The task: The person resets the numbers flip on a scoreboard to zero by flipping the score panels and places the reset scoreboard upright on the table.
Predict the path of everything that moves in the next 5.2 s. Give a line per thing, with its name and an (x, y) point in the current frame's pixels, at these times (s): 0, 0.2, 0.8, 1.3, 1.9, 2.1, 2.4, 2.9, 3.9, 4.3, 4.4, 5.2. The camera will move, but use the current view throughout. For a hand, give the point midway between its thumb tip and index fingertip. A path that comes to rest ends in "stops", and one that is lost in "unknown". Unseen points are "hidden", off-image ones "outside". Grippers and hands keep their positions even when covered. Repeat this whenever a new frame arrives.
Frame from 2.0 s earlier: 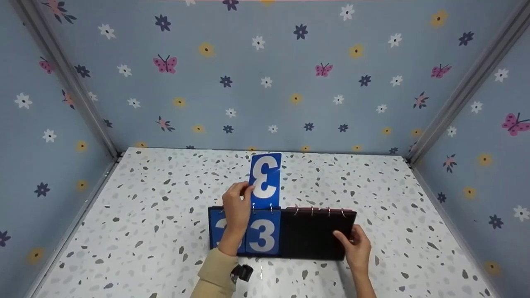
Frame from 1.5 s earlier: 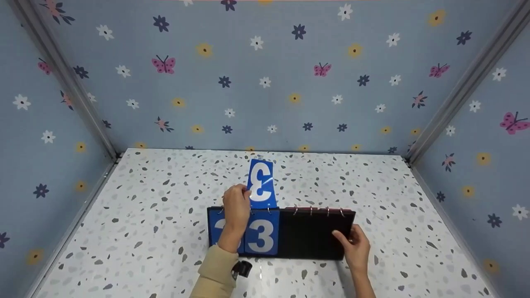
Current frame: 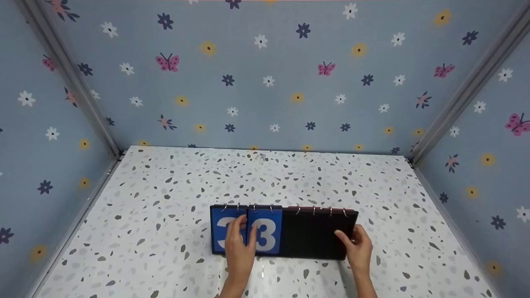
blue number card (3/2): (265, 232) (265, 232) (267, 235) (264, 240) (264, 241) (263, 237) (266, 223) (269, 189) (266, 190) hidden hidden hidden
left hand: (246, 218) (248, 222) (250, 227) (246, 226) (244, 223) (246, 220) (247, 211) (250, 187) (249, 183) (246, 188) (245, 191) (250, 221)

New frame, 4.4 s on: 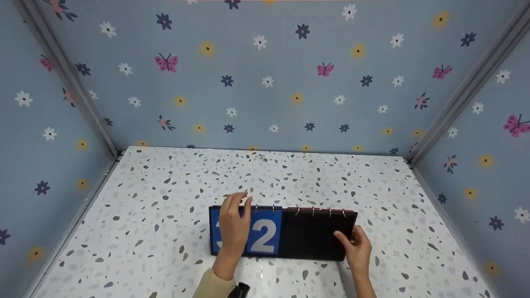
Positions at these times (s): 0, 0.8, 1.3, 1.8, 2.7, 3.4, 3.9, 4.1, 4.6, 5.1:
blue number card (2/1): (264, 233) (264, 233) (265, 234) (265, 239) (263, 240) (269, 194) (268, 181) (267, 179) (266, 190) hidden
left hand: (244, 192) (249, 222) (249, 226) (247, 228) (243, 223) (247, 191) (250, 178) (249, 178) (248, 180) (242, 189)

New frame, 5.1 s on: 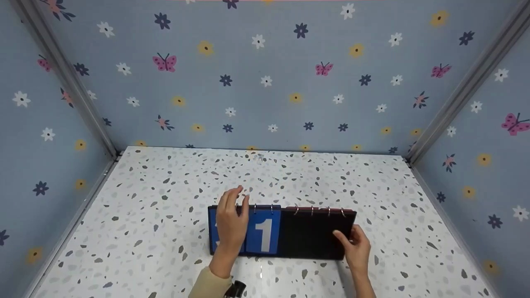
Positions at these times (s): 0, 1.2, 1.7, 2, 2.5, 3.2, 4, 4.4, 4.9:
blue number card (1/0): (263, 232) (267, 234) (267, 241) (265, 239) (266, 208) (267, 182) (264, 183) hidden hidden
left hand: (241, 189) (248, 227) (247, 229) (243, 222) (245, 201) (249, 179) (247, 179) (250, 185) (239, 187)

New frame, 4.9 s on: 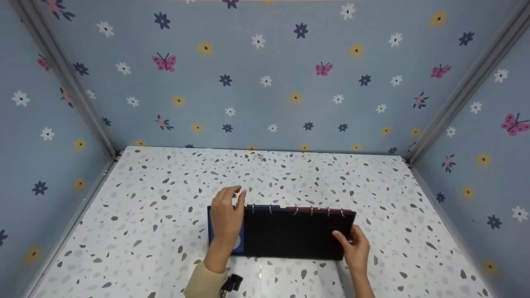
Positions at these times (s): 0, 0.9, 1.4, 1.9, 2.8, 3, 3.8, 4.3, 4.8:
blue number card (3/2): (212, 231) (212, 231) (225, 233) (224, 236) (221, 245) (222, 241) (221, 196) (225, 179) (227, 187)
left hand: (238, 187) (213, 219) (212, 221) (212, 223) (205, 221) (204, 219) (204, 192) (210, 175) (211, 178)

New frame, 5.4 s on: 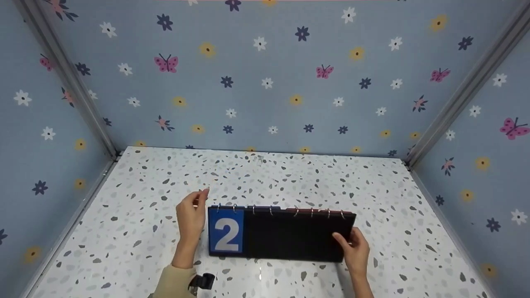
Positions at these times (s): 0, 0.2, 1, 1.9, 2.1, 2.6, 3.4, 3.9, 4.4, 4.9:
blue number card (2/1): (226, 232) (226, 232) (226, 232) (222, 241) (222, 243) (223, 226) (226, 183) (229, 178) (230, 186) hidden
left hand: (202, 189) (200, 197) (211, 220) (208, 225) (211, 226) (202, 214) (209, 183) (212, 176) (210, 182) (205, 185)

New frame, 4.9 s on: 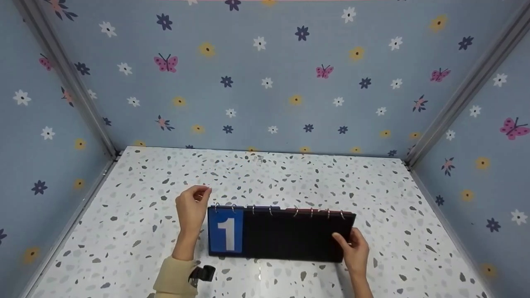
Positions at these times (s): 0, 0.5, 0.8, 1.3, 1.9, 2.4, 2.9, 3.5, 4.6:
blue number card (1/0): (225, 231) (225, 231) (225, 231) (226, 232) (226, 241) (225, 233) (224, 198) (228, 178) hidden
left hand: (204, 185) (203, 206) (209, 217) (209, 221) (208, 225) (204, 220) (205, 197) (209, 177) (203, 193)

